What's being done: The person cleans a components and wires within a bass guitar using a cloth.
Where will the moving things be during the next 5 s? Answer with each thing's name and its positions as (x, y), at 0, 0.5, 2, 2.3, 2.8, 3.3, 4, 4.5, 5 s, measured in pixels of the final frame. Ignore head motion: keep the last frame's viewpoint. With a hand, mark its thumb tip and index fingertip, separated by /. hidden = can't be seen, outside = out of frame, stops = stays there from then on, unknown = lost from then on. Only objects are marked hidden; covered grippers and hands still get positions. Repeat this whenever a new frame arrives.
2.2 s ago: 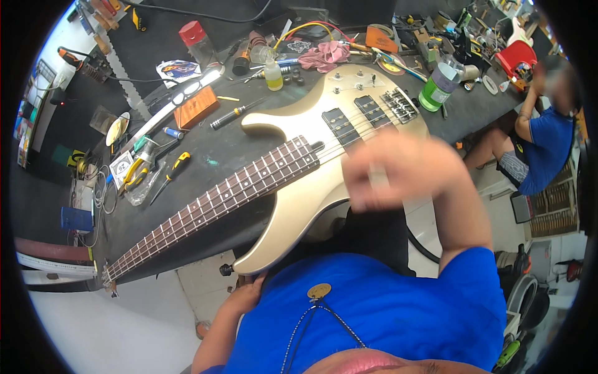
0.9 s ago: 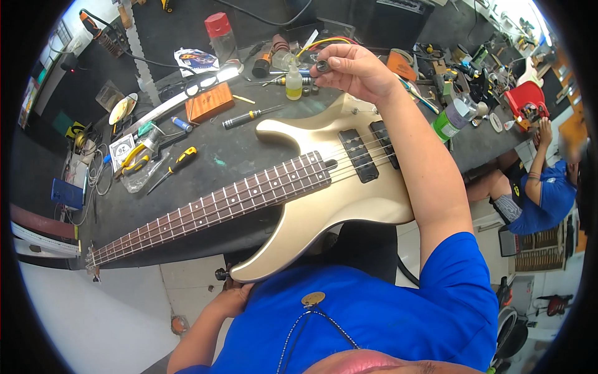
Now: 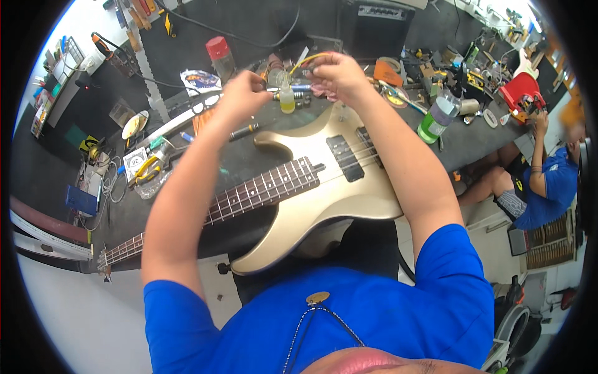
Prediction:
small squeeze bottle of yellow oil: (287, 97) (279, 83) (265, 81) (267, 83) (263, 86) (272, 86) (279, 82) stops
small black control knob: hidden (311, 84) (311, 92) (312, 101) (315, 116) stops
left hand: (272, 97)/(259, 84) (280, 88)/(276, 74) (267, 84)/(256, 78) (270, 85)/(260, 80) (271, 81)/(259, 78) (277, 83)/(267, 79) (284, 89)/(288, 73) (287, 91)/(293, 75) (287, 89)/(286, 73)
right hand: (313, 74)/(313, 66) (313, 95)/(311, 78) (312, 104)/(310, 95) (312, 108)/(309, 100) (316, 98)/(316, 90) stops

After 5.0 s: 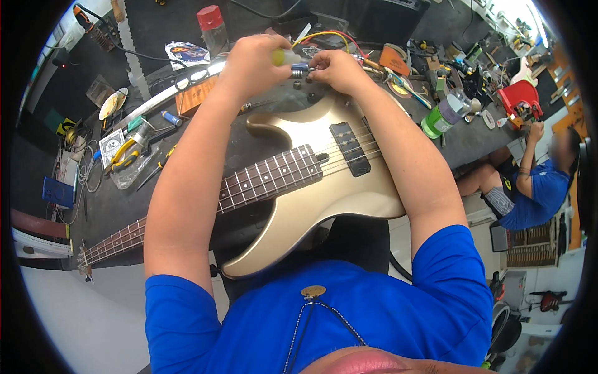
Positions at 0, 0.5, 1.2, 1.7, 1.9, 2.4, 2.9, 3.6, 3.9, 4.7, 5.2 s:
small squeeze bottle of yellow oil: (283, 58) (258, 47) (268, 51) (279, 54) (280, 56) (281, 55) (281, 54) (263, 52) (260, 54) (285, 56) (288, 58)
small black control knob: (311, 68) (314, 78) (316, 82) stops
left hand: (285, 64)/(286, 46) (267, 50)/(259, 39) (274, 55)/(266, 42) (282, 61)/(285, 44) (282, 62)/(287, 44) unknown
right hand: (311, 80)/(312, 69) (316, 86)/(317, 77) (315, 59)/(313, 51) (306, 68)/(306, 59) (306, 69)/(306, 60) (306, 70)/(305, 60) (306, 70)/(309, 62) (302, 91)/(296, 82) (302, 72)/(302, 63) (310, 69)/(305, 60) (309, 70)/(305, 60)

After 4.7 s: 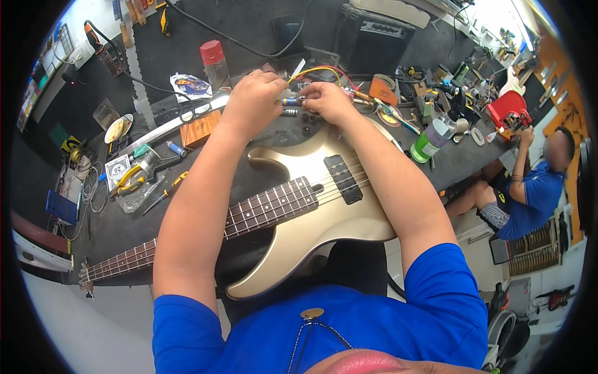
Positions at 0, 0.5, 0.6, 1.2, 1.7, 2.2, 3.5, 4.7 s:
small squeeze bottle of yellow oil: (283, 94) (286, 96) (284, 96) (278, 91) (256, 107) stops
small black control knob: (314, 119) (314, 119) (314, 119) (314, 119) (314, 119) (314, 119) (292, 112) (291, 127)
left hand: (276, 100)/(285, 85) (280, 102)/(289, 85) (278, 101)/(287, 84) (276, 99)/(279, 84) (255, 104)/(253, 92) (254, 81)/(248, 70) (289, 121)/(292, 113) (286, 128)/(289, 122)
right hand: (306, 104)/(301, 95) (305, 105)/(301, 95) (304, 105)/(301, 95) (301, 105)/(301, 97) (304, 105)/(305, 98) (300, 104)/(303, 97) (313, 113)/(311, 105) (318, 120)/(316, 112)

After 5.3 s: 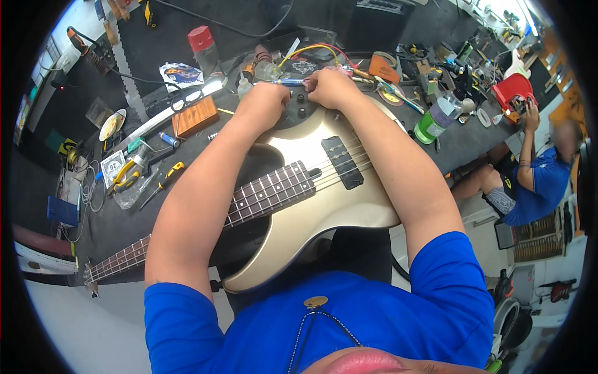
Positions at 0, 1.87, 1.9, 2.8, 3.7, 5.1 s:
pink cloth: (338, 72) (312, 85) (311, 85) (290, 72) (301, 93) (293, 89)
left hand: (279, 104)/(283, 100) (280, 68)/(280, 62) (280, 69)/(279, 63) (269, 59)/(276, 59) (286, 65)/(283, 58) (271, 60)/(277, 72)
right hand: (312, 98)/(311, 92) (315, 87)/(317, 82) (315, 85)/(318, 81) (281, 75)/(282, 59) (293, 58)/(283, 58) (285, 73)/(279, 65)

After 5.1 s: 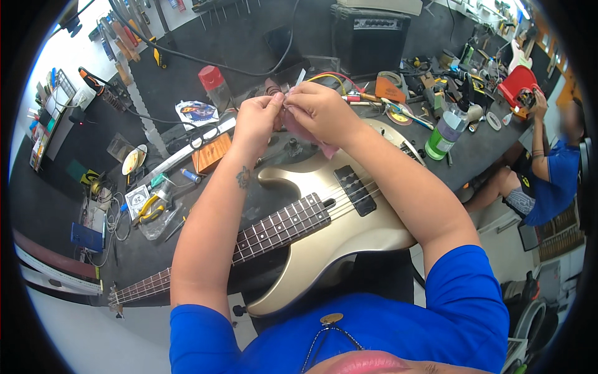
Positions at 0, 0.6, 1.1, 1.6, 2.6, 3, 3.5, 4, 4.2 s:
pink cloth: (303, 126) (310, 122) (307, 113) (318, 127) (326, 108) (319, 118) (305, 132) (322, 108) (327, 116)
small black control knob: (293, 142) (293, 142) (293, 142) (293, 142) (292, 113) (291, 101) (291, 105) (286, 95) (288, 95)
left hand: (281, 95)/(289, 106) (294, 101)/(292, 93) (280, 93)/(286, 89) (298, 107)/(296, 102) (291, 142)/(292, 137) (283, 101)/(288, 97) (289, 105)/(289, 98) (281, 96)/(284, 93) (284, 97)/(287, 93)
right hand: (295, 108)/(289, 100) (313, 81)/(303, 85) (298, 102)/(293, 91) (309, 95)/(300, 92) (324, 77)/(318, 76) (313, 91)/(306, 85) (298, 102)/(294, 100) (319, 83)/(314, 76) (314, 88)/(309, 85)

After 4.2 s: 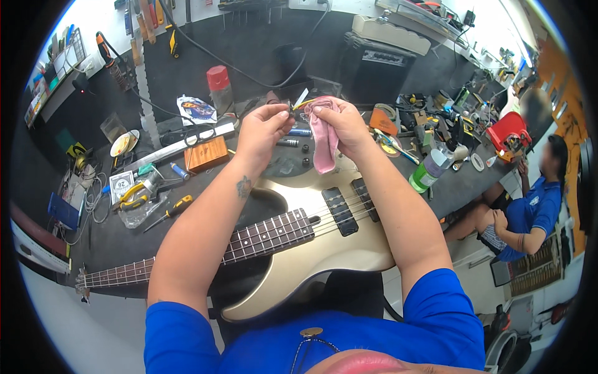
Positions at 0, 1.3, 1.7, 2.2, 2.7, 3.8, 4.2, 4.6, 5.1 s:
pink cloth: (323, 137) (305, 143) (309, 134) (317, 151) (321, 128) (324, 136) (312, 146) (307, 141) (310, 147)
small black control knob: (306, 162) (306, 162) (306, 162) (306, 162) (306, 162) (293, 132) (293, 129) hidden hidden
small black control knob: (290, 111) (297, 112) (287, 127) (276, 145) (267, 161) hidden hidden hidden hidden
left hand: (286, 112)/(289, 109) (297, 117)/(297, 108) (295, 114)/(298, 120) (299, 120)/(301, 113) (279, 136)/(277, 133) (295, 139)/(297, 129) (293, 134)/(294, 123) (294, 118)/(297, 124) (299, 120)/(300, 120)
right hand: (316, 109)/(311, 105) (302, 116)/(300, 110) (306, 120)/(304, 115) (307, 120)/(302, 118) (316, 111)/(318, 107) (316, 115)/(314, 107) (303, 129)/(304, 122) (303, 127)/(302, 122) (304, 120)/(302, 118)

